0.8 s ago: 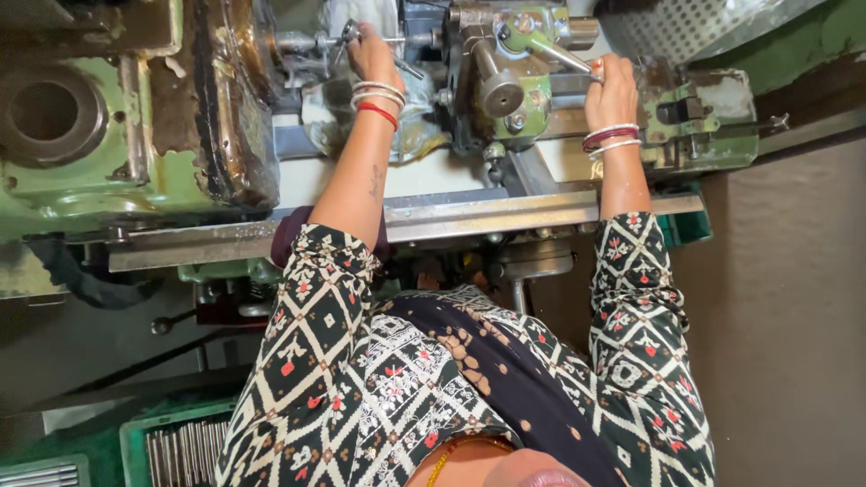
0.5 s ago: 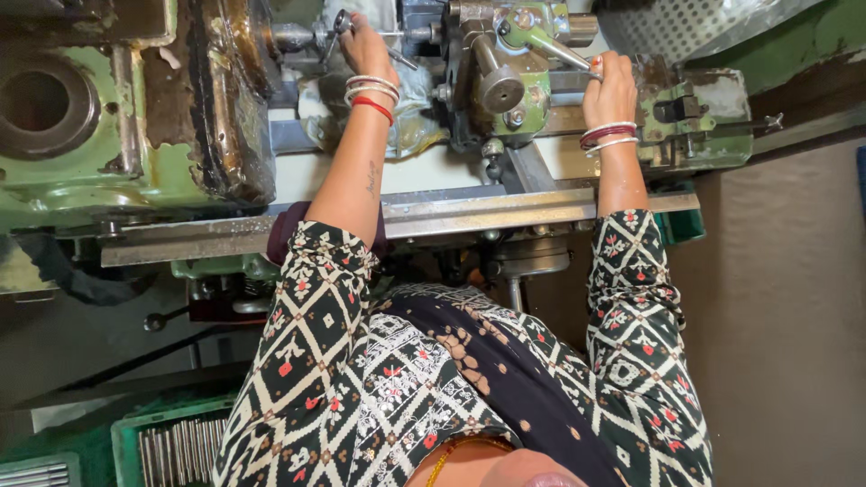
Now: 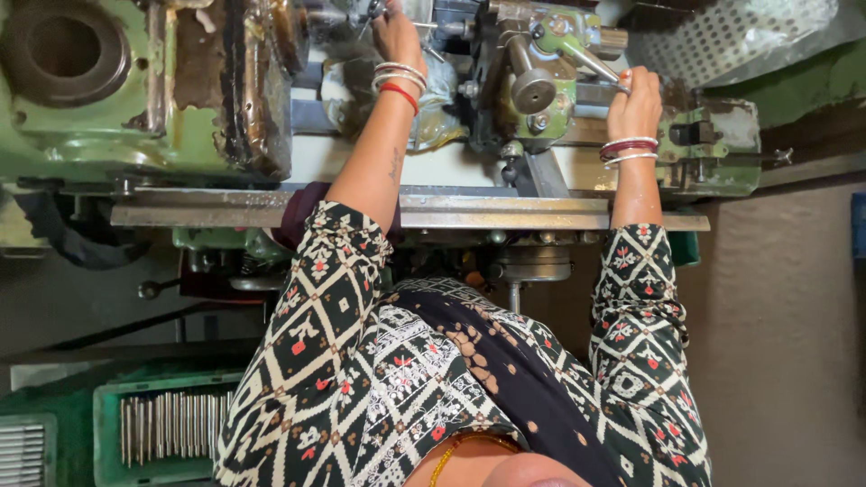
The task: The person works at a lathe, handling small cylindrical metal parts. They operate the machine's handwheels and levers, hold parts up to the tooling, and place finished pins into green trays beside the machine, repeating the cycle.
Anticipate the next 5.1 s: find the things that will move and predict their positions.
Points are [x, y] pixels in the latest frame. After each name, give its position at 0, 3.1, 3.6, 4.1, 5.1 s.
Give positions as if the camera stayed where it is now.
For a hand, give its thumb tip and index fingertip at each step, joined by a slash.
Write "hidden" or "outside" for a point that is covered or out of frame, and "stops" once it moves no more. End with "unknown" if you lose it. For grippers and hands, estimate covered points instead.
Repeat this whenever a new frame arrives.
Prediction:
tailstock lever with black knob: [587, 58] [617, 68] hidden hidden hidden
ring-shaped steel lathe dog: [357, 19] [122, 297] [276, 327] [271, 342] [393, 243]
steel pin: [414, 24] [147, 287] [261, 363] [276, 342] hidden
left hand: outside [121, 296]/[111, 281] [295, 308]/[261, 308] [293, 303]/[278, 307] unknown
right hand: [628, 71]/[626, 69] [457, 285]/[459, 279] [304, 285]/[305, 294] [288, 308]/[291, 311] [416, 217]/[420, 226]

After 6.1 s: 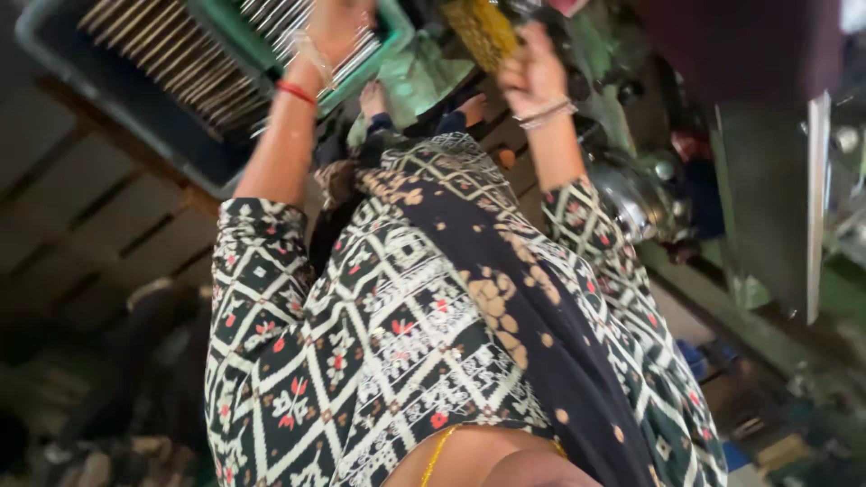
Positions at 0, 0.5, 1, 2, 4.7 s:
ring-shaped steel lathe dog: [571, 20] outside outside outside hidden
steel pin: hidden [449, 25] outside outside hidden
right hand: [533, 10]/[524, 22] outside outside/[497, 9] [580, 83]/[569, 88] unknown

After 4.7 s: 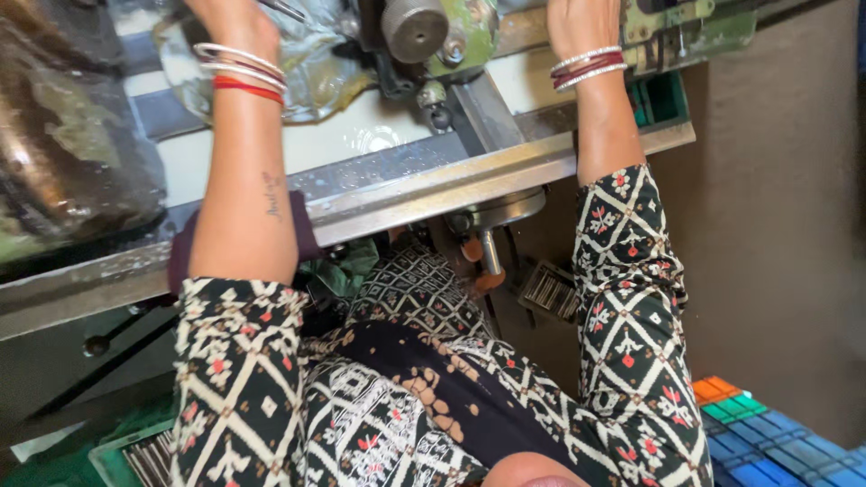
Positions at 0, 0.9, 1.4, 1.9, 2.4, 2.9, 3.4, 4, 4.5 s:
ring-shaped steel lathe dog: hidden hidden hidden outside hidden hidden hidden hidden [65, 195]
steel pin: hidden hidden hidden outside hidden hidden hidden hidden [63, 224]
steel pin: hidden hidden hidden outside [261, 9] outside outside outside [201, 76]

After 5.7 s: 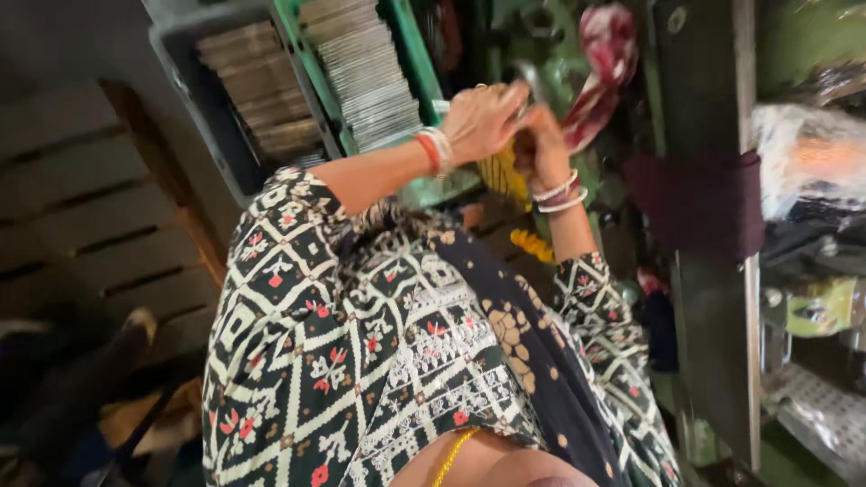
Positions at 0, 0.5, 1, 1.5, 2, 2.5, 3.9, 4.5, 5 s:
ring-shaped steel lathe dog: [522, 92] [596, 160] [616, 192] [594, 176] [582, 148] [608, 145] [598, 173] [557, 78] [650, 145]
steel pin: hidden hidden hidden hidden hidden [565, 143] [620, 180] [560, 84] [658, 151]
right hand: [534, 107]/[528, 120] [609, 166]/[600, 165] [623, 200]/[609, 199] [603, 187]/[597, 193] [596, 156]/[584, 159] [618, 153]/[607, 154] [620, 180]/[590, 190] [662, 269]/[648, 271] [705, 322]/[695, 318]

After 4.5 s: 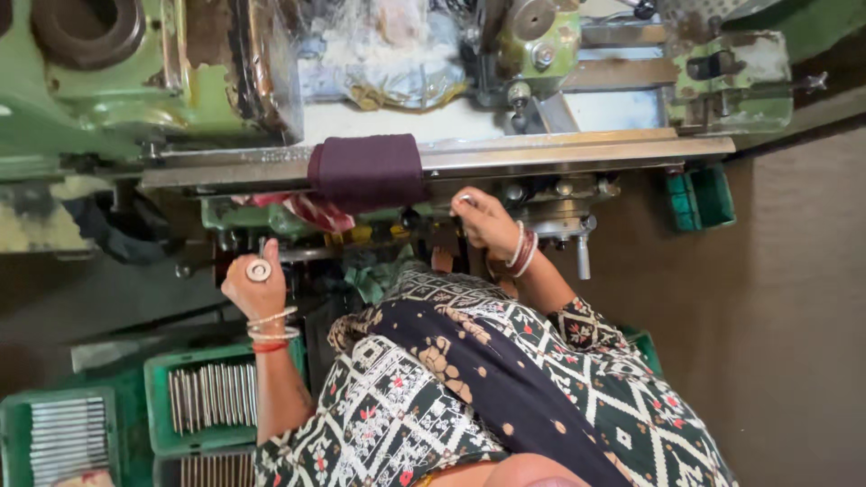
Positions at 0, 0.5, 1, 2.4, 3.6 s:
tailstock lever with black knob: [625, 3] [625, 3] [625, 3] outside outside
ring-shaped steel lathe dog: [258, 269] [303, 238] hidden outside hidden
steel pin: [258, 275] [302, 243] [414, 6] outside outside
left hand: [274, 241]/[262, 270] [327, 202]/[304, 232] outside outside outside
right hand: [457, 203]/[457, 214] [516, 183]/[511, 189] outside [633, 7]/[631, 4] [638, 10]/[634, 2]

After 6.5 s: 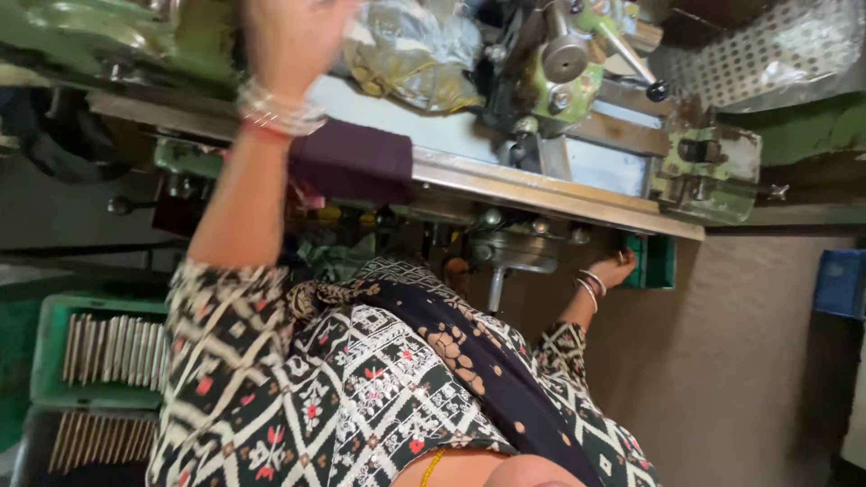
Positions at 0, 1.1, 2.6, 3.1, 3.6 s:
ring-shaped steel lathe dog: hidden [213, 272] [384, 180] [381, 181] [293, 220]
left hand: [308, 2]/[283, 6] [224, 275]/[194, 265] unknown
right hand: [637, 239]/[641, 226] [223, 261]/[233, 274] [391, 182]/[387, 189] [388, 185]/[385, 190] [288, 220]/[291, 228]

